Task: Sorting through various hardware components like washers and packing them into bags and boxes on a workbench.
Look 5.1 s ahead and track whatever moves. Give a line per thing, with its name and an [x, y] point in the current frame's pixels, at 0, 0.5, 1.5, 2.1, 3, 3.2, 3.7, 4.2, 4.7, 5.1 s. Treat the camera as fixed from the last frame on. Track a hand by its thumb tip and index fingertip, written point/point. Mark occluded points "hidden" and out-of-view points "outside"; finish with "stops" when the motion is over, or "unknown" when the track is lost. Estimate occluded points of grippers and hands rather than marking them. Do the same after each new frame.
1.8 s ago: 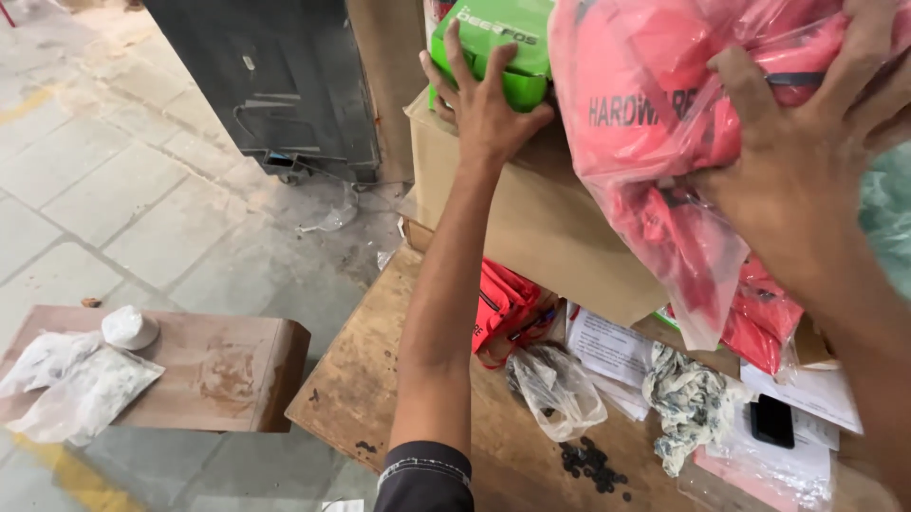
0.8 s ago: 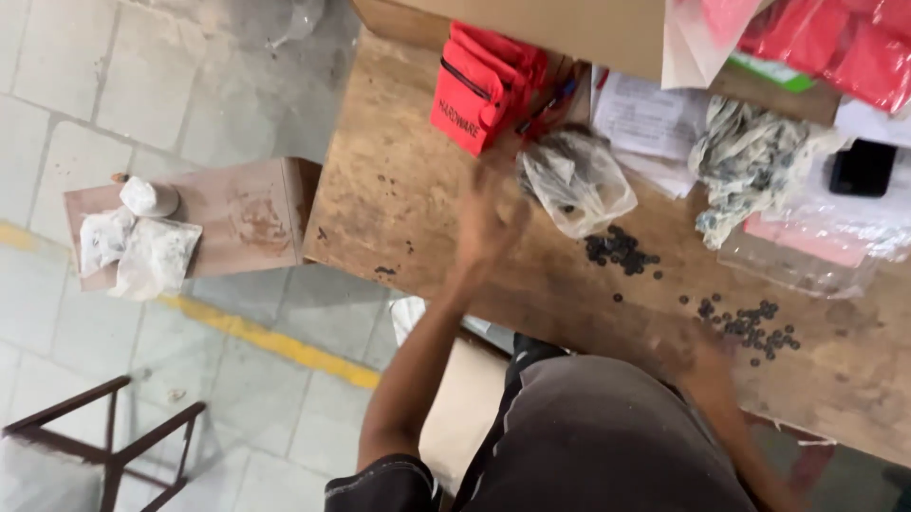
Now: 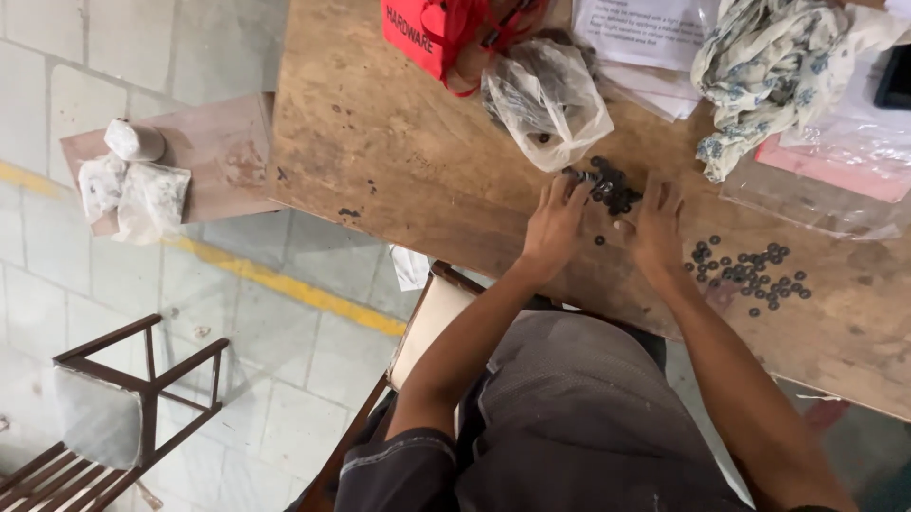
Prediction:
handful of black washers: [608, 186] [615, 201] [592, 214] [555, 243] [522, 307] [512, 287] [506, 219] [529, 229] [546, 235] [560, 247]
left hand: [571, 217]/[587, 181] [594, 207]/[605, 173] [580, 193]/[598, 193] [545, 221]/[552, 232] [514, 290]/[527, 297] [495, 279]/[505, 281] [488, 232]/[488, 221] [505, 239]/[505, 218] [517, 240]/[523, 225] [533, 253]/[543, 241]
right hand: [619, 228]/[655, 173] [608, 225]/[618, 167] [604, 225]/[594, 204] [604, 226]/[607, 192] [622, 159]/[612, 150] [585, 119]/[580, 105] [514, 132]/[511, 135] [514, 208]/[518, 212] [578, 192]/[564, 210] [589, 182]/[575, 193]

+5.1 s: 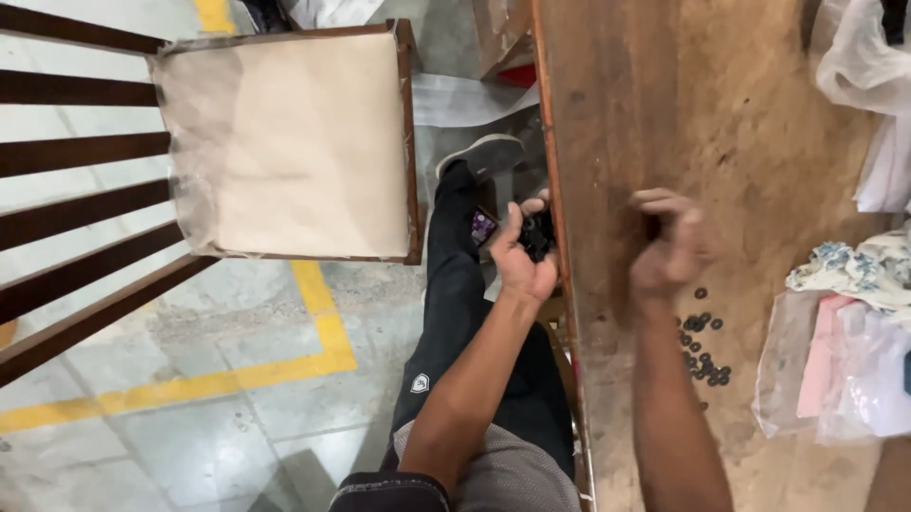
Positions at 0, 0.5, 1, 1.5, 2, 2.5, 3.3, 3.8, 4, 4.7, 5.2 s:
handful of black washers: [537, 235] [538, 243] [809, 222] [825, 170] [839, 128] [886, 46] outside hidden hidden hidden hidden
small clear plastic bag of washers: [861, 50] [861, 50] [861, 50] [861, 50] [861, 50] outside outside outside outside outside outside
left hand: [508, 208]/[533, 211] [502, 206]/[531, 194] [885, 135]/[888, 189] outside outside outside outside outside outside outside outside
right hand: [694, 213]/[654, 208] [574, 219]/[537, 239] [808, 198]/[794, 180] outside [877, 123]/[893, 98] outside outside outside outside outside [772, 109]/[798, 62]

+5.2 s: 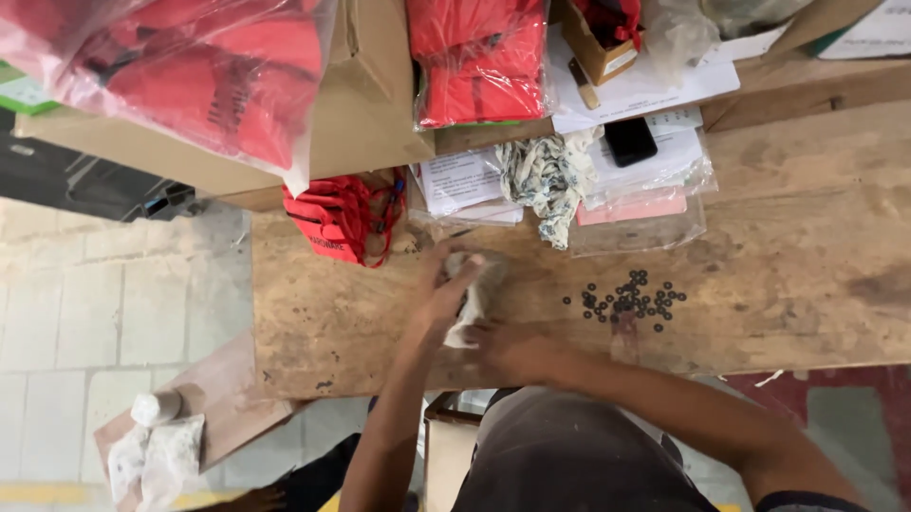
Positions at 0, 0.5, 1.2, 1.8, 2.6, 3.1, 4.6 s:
small clear plastic bag of washers: [470, 294] [479, 277] [466, 296] [493, 315] [517, 294] [511, 301] [514, 293]
left hand: [477, 263]/[470, 252] [473, 233]/[467, 222] [451, 273]/[454, 281] [496, 311]/[487, 293] [499, 306]/[509, 310] [490, 326]/[497, 317] [491, 306]/[497, 308]
right hand: [486, 371]/[467, 355] [535, 328]/[520, 308] [518, 349]/[499, 336] [490, 283]/[485, 281] [518, 309]/[508, 298] [527, 310]/[510, 301] [519, 314]/[499, 300]

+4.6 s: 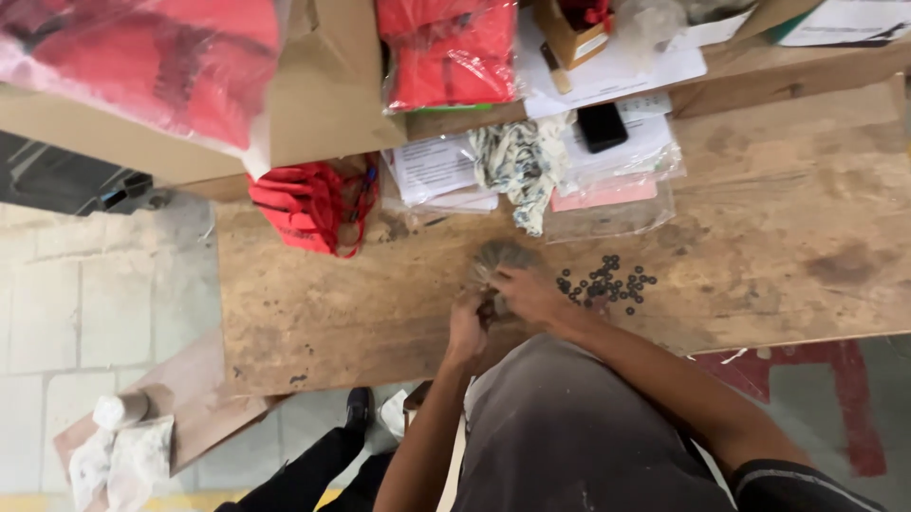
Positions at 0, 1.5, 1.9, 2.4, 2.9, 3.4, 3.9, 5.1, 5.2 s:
small clear plastic bag of washers: [503, 274] [522, 261] [511, 263] [502, 249] stops
green Deerfos box: hidden outside outside outside [841, 168] [851, 162] stops
small red packet in clear plastic: outside outside outside outside outside outside [780, 28] [694, 170] [695, 177]
open white and green carton of wrenches: [840, 21] [840, 21] [840, 21] [840, 21] [840, 21] [840, 21] outside outside outside
left hand: [479, 288]/[485, 290] [535, 306]/[522, 292] [527, 293]/[518, 280] [546, 256]/[541, 244] [865, 10]/outside outside [694, 50]/[723, 7] [664, 207]/[669, 166] [662, 213]/[672, 174]
right hand: [507, 296]/[487, 282] outside outside outside [746, 259]/[823, 238] [749, 294]/[757, 280] [847, 30]/[858, 0] [820, 66]/[820, 53] [821, 71]/[819, 57]

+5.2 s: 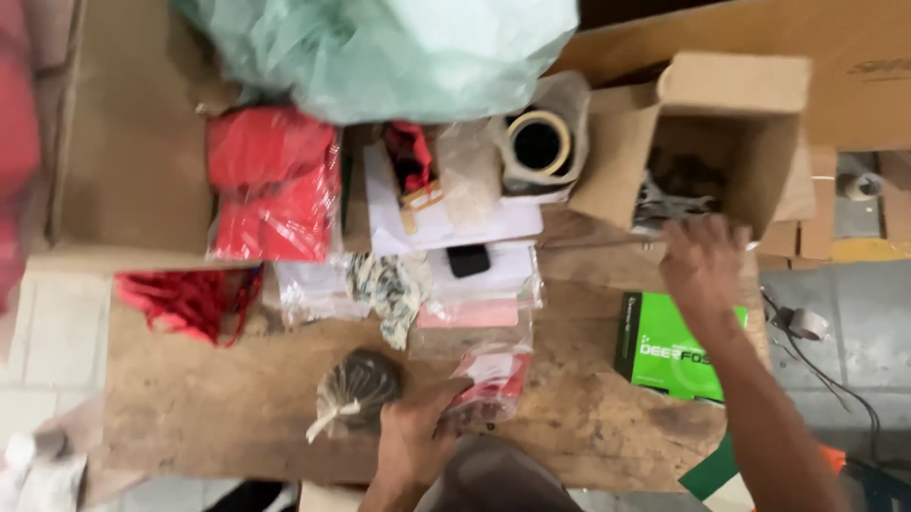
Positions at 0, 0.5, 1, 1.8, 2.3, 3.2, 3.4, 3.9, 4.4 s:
small red packet in clear plastic: [488, 384] [446, 415] [567, 343] [537, 368] stops
roll of masking tape: [538, 144] [538, 144] [538, 144] [538, 144] [539, 145] [564, 314] [558, 321] stops
small box holding a plastic bag of black parts: [541, 142] [541, 142] [541, 142] [546, 145] [546, 148] [546, 148] [546, 148] [570, 148] [558, 161]
left hand: [451, 418]/[463, 381] [444, 437]/[453, 413] [406, 433]/[409, 416] [373, 434]/[374, 419] [388, 426]/[391, 412] [426, 448]/[430, 423] [420, 453]/[427, 426] [418, 459]/[419, 429] [416, 454]/[416, 421]
right hand: [677, 244]/[672, 233] [632, 320]/[663, 274] [582, 343]/[588, 338] [555, 207]/[546, 189] [567, 147]/[571, 115] [593, 293]/[614, 289] [542, 226]/[596, 155] [594, 143]/[586, 129] [564, 162]/[575, 150]

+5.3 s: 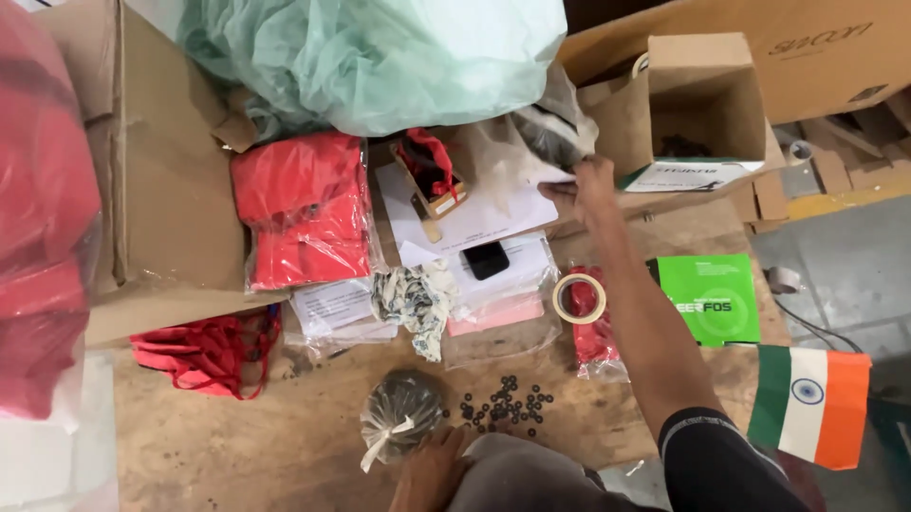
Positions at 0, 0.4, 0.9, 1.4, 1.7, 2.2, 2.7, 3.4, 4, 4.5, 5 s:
small box holding a plastic bag of black parts: [552, 138] [572, 162] [576, 187] [581, 238] [587, 307] [649, 301] [812, 115] [768, 77] [749, 83] [743, 85] [726, 103]
left hand: [469, 464]/[461, 432] [481, 460]/[475, 429] [485, 459]/[478, 427] [498, 429]/[491, 396] [543, 342]/[521, 305] [610, 312]/[590, 251] [764, 138]/[706, 96] [719, 90]/[697, 42] [702, 76]/[680, 36] [684, 66]/[659, 31] [691, 71]/[665, 39]
right hand: [575, 162]/[563, 156] [597, 195]/[580, 188] [593, 225]/[576, 210] [606, 302]/[591, 276] [615, 331]/[602, 308] [641, 347]/[634, 311] [880, 117]/[836, 106] [794, 86]/[775, 59] [777, 105]/[769, 87] [770, 118]/[766, 112] [746, 92]/[758, 45]

